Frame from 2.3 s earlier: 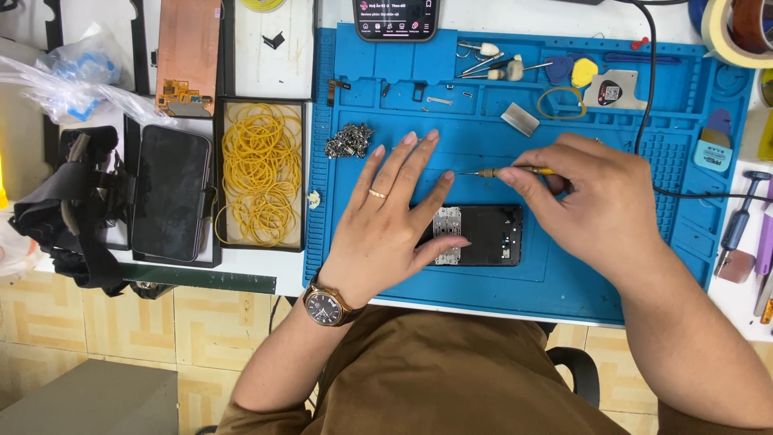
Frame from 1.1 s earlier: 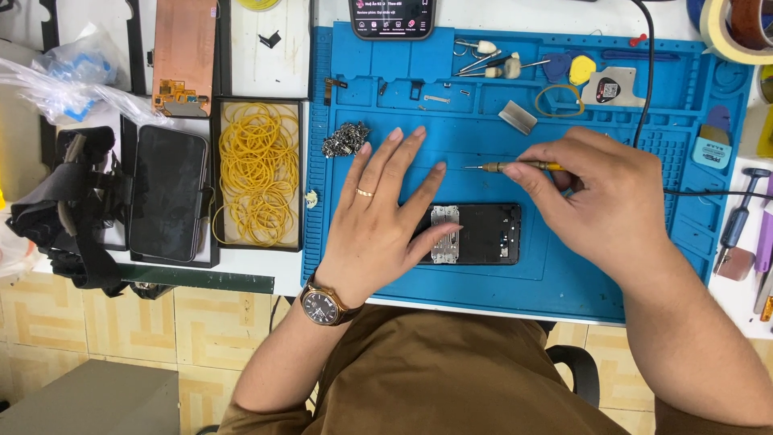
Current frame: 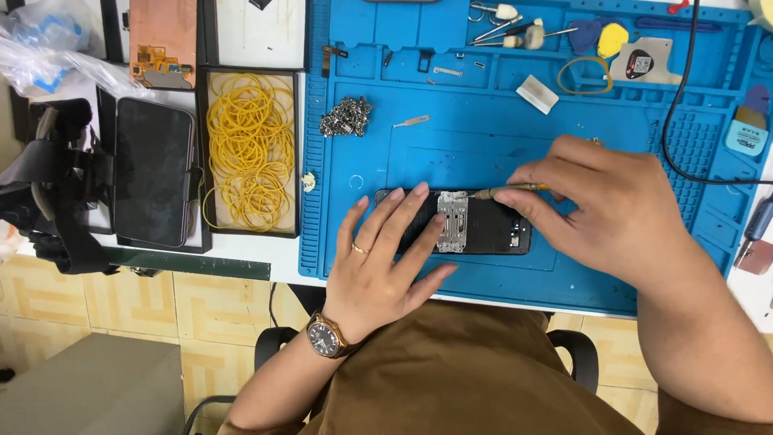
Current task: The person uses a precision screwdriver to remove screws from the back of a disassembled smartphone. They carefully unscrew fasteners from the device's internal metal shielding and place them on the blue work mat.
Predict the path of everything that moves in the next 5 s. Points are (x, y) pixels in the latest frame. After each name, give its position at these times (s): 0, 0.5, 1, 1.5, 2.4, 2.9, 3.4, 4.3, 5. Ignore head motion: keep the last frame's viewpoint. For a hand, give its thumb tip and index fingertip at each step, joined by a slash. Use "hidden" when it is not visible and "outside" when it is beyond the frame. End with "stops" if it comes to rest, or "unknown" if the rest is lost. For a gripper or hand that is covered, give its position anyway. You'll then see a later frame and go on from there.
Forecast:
gold precision screwdriver: (522, 188) (496, 202) (496, 206) (494, 208) (498, 216) (484, 208) (484, 212) (483, 214) (472, 225)
disassembled black smartphone with metal plate: (453, 221) (449, 220) (450, 224) (448, 225) (447, 230) (441, 230) stops
left hand: (456, 262)/(442, 220) (451, 257)/(440, 225) (449, 257)/(439, 221) (447, 257)/(437, 218) (442, 259)/(433, 218) (434, 258)/(424, 222) (431, 258)/(421, 222) (433, 261)/(424, 230) (432, 259)/(423, 232)
right hand: (502, 201)/(513, 181) (481, 212)/(493, 193) (477, 213)/(492, 197) (477, 214)/(491, 201) (472, 217)/(459, 210) (463, 208)/(469, 213) (453, 218)/(469, 212) (455, 224)/(471, 212) (476, 206)/(458, 215)

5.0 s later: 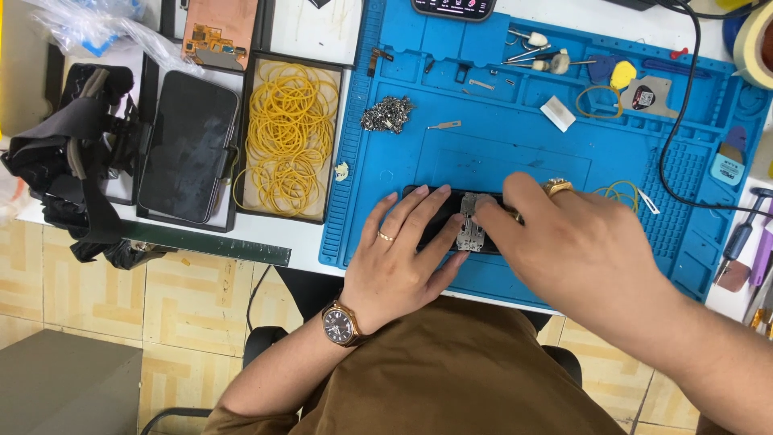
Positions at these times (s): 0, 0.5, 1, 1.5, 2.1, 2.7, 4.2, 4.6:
gold precision screwdriver: (510, 215) (511, 214) (515, 215) (530, 209) (525, 193) (527, 195) (522, 207) (518, 197)
left hand: (465, 248)/(459, 221) (462, 250)/(457, 218) (463, 248)/(458, 217) (469, 245)/(459, 200) (500, 235)/(473, 167) (494, 226)/(475, 165) (479, 254)/(465, 203) (480, 256)/(470, 205)
right hand: (515, 198)/(498, 205) (528, 187)/(524, 224) (532, 201)/(516, 225) (512, 217)/(511, 211) (506, 193)/(521, 186) (508, 195)/(525, 186) (515, 213)/(528, 205) (511, 205)/(526, 199)

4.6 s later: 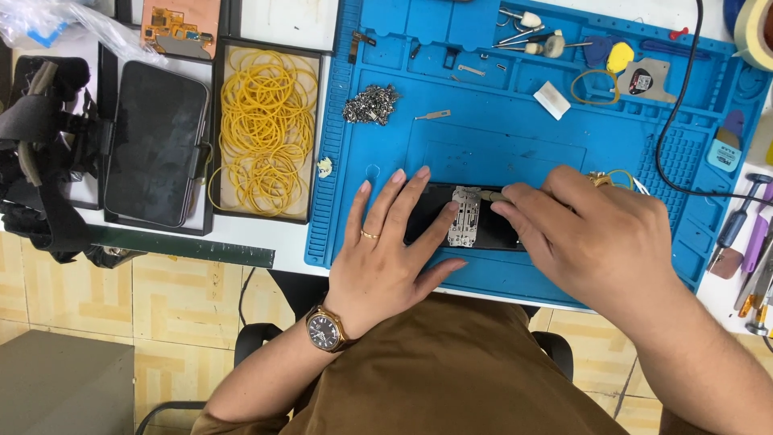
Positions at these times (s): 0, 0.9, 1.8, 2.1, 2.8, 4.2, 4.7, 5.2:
gold precision screwdriver: (505, 197) (506, 202) (524, 203) (528, 199) (556, 171) (525, 197) (508, 199) (521, 195)
disassembled black smartphone with metal plate: (465, 216) (465, 219) (471, 222) (476, 220) (490, 213) (466, 217) stops
left hand: (467, 258)/(455, 206) (467, 257)/(461, 194) (466, 253)/(451, 190) (471, 251)/(453, 184) (521, 231)/(495, 165) (466, 258)/(451, 206) (462, 256)/(448, 209) (458, 255)/(446, 211)
right hand: (497, 205)/(513, 199) (484, 206)/(544, 226) (536, 199)/(545, 214) (544, 198)/(520, 195) (534, 173)/(549, 166) (519, 205)/(534, 197) (500, 214)/(546, 214) (558, 195)/(523, 196)

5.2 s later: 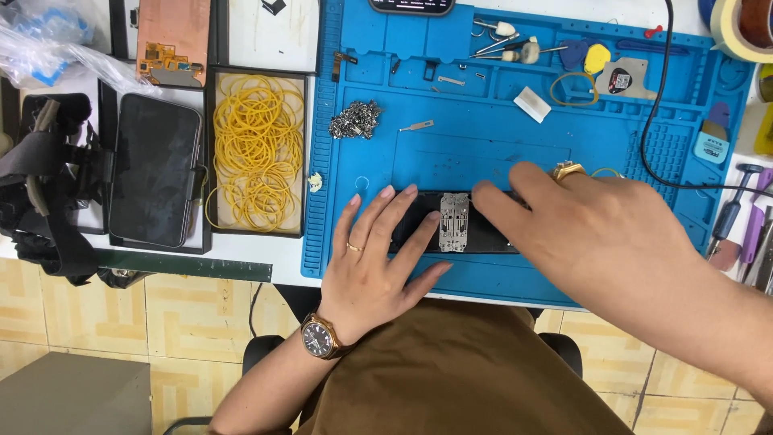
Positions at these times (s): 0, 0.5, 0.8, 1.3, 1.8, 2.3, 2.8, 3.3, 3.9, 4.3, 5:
gold precision screwdriver: (507, 197) (499, 202) (504, 202) (545, 172) (551, 175) (539, 179) (546, 176) (563, 175) (534, 203) (521, 201) (514, 200)
left hand: (450, 259)/(435, 216) (448, 256)/(436, 225) (449, 257)/(439, 225) (463, 230)/(445, 183) (520, 236)/(489, 170) (479, 247)/(457, 183) (515, 243)/(490, 164) (502, 243)/(476, 166) (478, 271)/(463, 211) (474, 270)/(462, 222) (469, 265)/(457, 231)
right hand: (543, 195)/(508, 198) (494, 212)/(543, 217) (495, 219)/(514, 179) (531, 175)/(538, 165) (529, 178)/(535, 165) (526, 182)/(537, 169) (525, 177)/(533, 174) (550, 177)/(563, 168) (533, 216)/(537, 196) (516, 213)/(529, 197) (510, 212)/(528, 198)

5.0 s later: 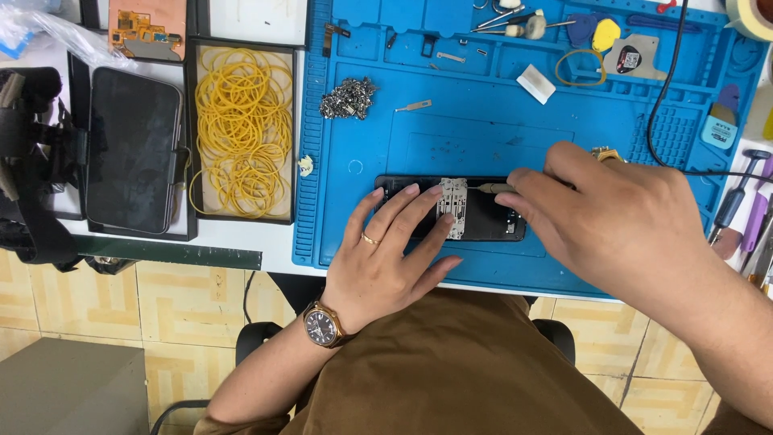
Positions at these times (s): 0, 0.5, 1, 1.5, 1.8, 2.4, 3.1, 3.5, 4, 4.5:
gold precision screwdriver: (510, 188) (504, 189) (488, 194) (486, 196) (487, 207) (497, 214) (513, 213) (506, 215) (493, 216) (492, 218)
disassembled black smartphone with metal plate: (453, 208) (453, 210) (451, 212) (449, 215) (455, 229) stops
left hand: (461, 256)/(450, 221) (458, 254)/(449, 223) (454, 256)/(447, 223) (456, 250)/(451, 190) (456, 263)/(453, 204) (459, 266)/(460, 213) (461, 267)/(458, 213) stops
right hand: (505, 201)/(524, 187) (501, 199)/(522, 191) (511, 188)/(518, 203) (522, 194)/(488, 180) (520, 204)/(508, 211) (515, 206)/(532, 233) (533, 206)/(522, 231) (538, 217)/(520, 237) (481, 227)/(541, 232) (489, 227)/(546, 242)

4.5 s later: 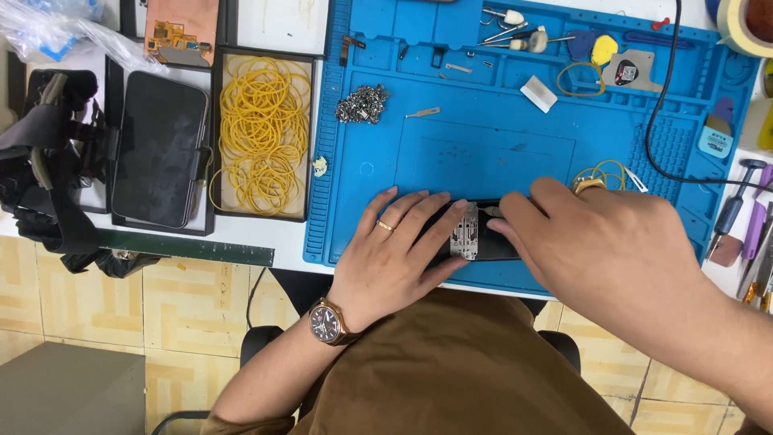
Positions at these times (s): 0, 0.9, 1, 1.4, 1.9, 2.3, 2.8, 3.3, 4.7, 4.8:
gold precision screwdriver: (500, 213) (505, 211) (511, 209) (542, 181) (512, 179) (516, 173) (544, 192) (527, 220) (507, 222) (508, 220)
left hand: (467, 258)/(463, 205) (464, 246)/(458, 203) (456, 234)/(443, 195) (458, 222)/(431, 171) (465, 224)/(438, 167) (486, 246)/(459, 163) (478, 242)/(447, 166) (492, 277)/(466, 204) (484, 267)/(457, 211) (483, 267)/(456, 211)
right hand: (497, 222)/(552, 236) (556, 210)/(534, 223) (528, 216)/(531, 211) (535, 183)/(547, 176) (499, 179)/(510, 176) (501, 174)/(512, 166) (536, 198)/(546, 183) (522, 226)/(540, 219) (510, 232)/(525, 224) (509, 231)/(527, 223)

